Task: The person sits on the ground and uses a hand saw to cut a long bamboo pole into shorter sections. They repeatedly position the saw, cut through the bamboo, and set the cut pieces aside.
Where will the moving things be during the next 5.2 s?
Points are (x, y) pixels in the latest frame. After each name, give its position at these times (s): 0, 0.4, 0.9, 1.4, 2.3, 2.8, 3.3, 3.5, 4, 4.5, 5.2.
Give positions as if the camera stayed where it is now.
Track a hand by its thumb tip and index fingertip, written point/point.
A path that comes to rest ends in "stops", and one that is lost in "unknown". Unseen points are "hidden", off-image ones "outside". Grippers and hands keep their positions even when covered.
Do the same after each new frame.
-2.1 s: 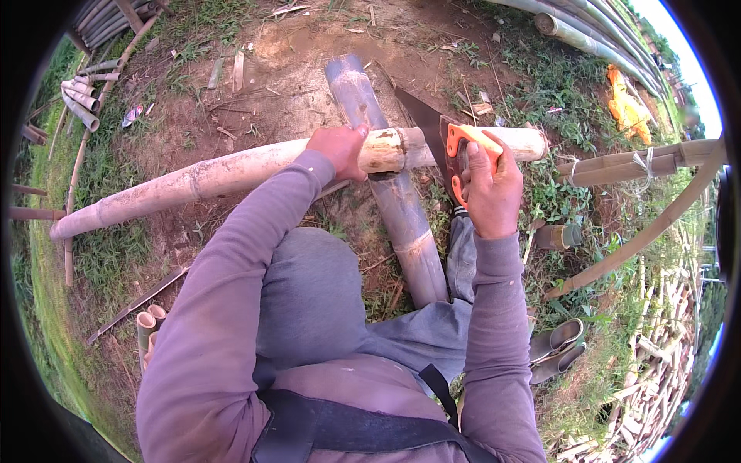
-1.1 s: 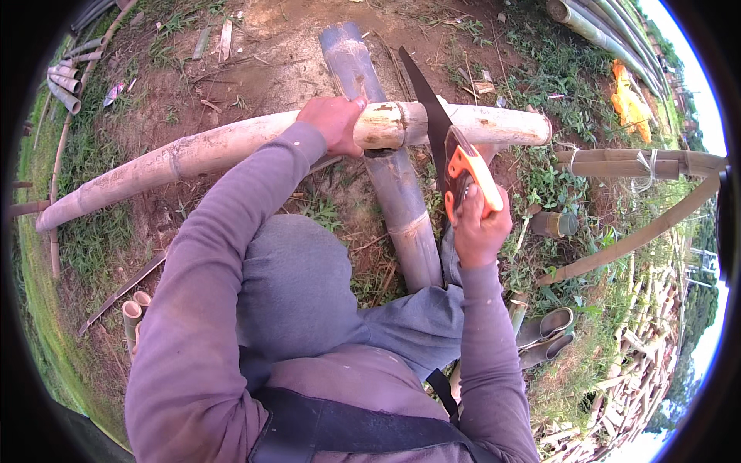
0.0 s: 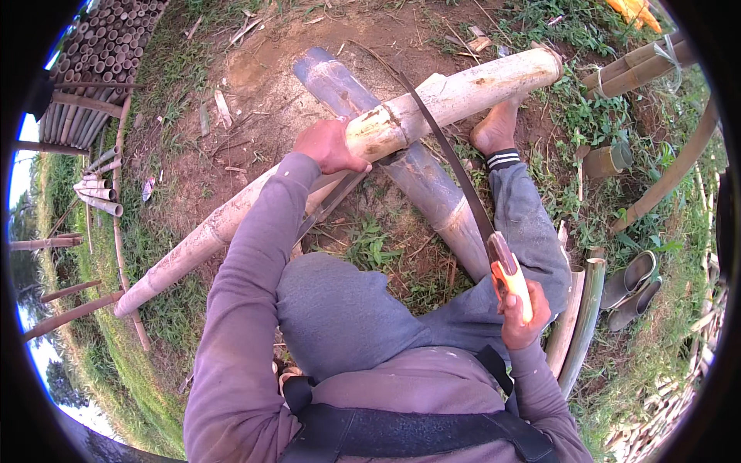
hand saw with orange handle: (477, 211) (450, 158) (434, 122) (430, 114) (432, 113) (437, 120) (457, 141) (429, 110) (421, 101) (433, 113) (439, 118)
long pale bamboo pole: (324, 160) (317, 159) (316, 158) (319, 158) (309, 151) (284, 176) (286, 176) (283, 178) (278, 175) (281, 178) (284, 180)
right hand: (507, 295)/(510, 286) (474, 229)/(482, 224) (450, 173)/(461, 172) (449, 162)/(462, 165) (450, 142)/(458, 148) (464, 151)/(472, 138) (512, 171)/(515, 170) (461, 130)/(470, 131) (450, 121)/(454, 124) (466, 138)/(471, 144) (471, 154)/(476, 155)

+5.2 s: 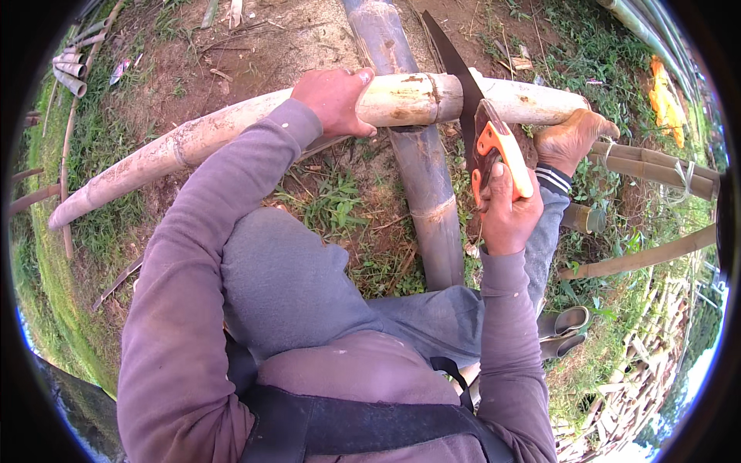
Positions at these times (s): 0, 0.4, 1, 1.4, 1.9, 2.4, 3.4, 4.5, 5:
hand saw with orange handle: (477, 118) (478, 174) (485, 215) (482, 211) (480, 188) (476, 135) (472, 114) (486, 207) (476, 165)
left hand: (367, 133)/(362, 80) (365, 129)/(356, 78) (365, 128)/(359, 75) (370, 127)/(364, 75) (370, 130)/(364, 78) (370, 131)/(363, 77) (365, 126)/(359, 73) (369, 132)/(363, 80) (376, 128)/(378, 73)
right hand: (492, 166)/(494, 168) (499, 249)/(491, 248) (495, 267)/(489, 267) (494, 275)/(490, 272) (493, 247)/(490, 252) (486, 205)/(484, 211) (483, 163)/(483, 173) (499, 253)/(497, 251) (501, 219)/(497, 224)

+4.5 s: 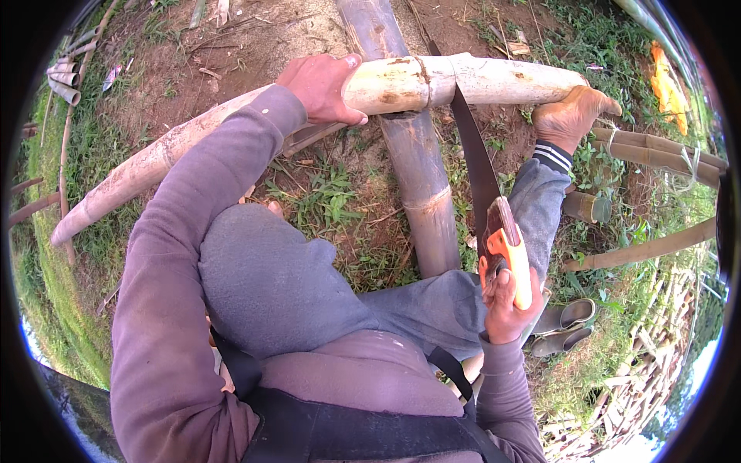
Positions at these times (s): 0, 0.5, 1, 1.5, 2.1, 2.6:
hand saw with orange handle: (485, 191) (474, 146) (469, 103) (467, 95) (472, 151) (486, 169)
left hand: (359, 116)/(351, 65) (367, 112)/(367, 56) (359, 115)/(354, 61) (359, 112)/(353, 58) (353, 110)/(344, 56) (349, 115)/(337, 63)
right hand: (501, 240)/(499, 238) (502, 203)/(498, 209) (484, 156)/(485, 167) (479, 138)/(479, 148) (483, 205)/(484, 211) (484, 215)/(484, 221)

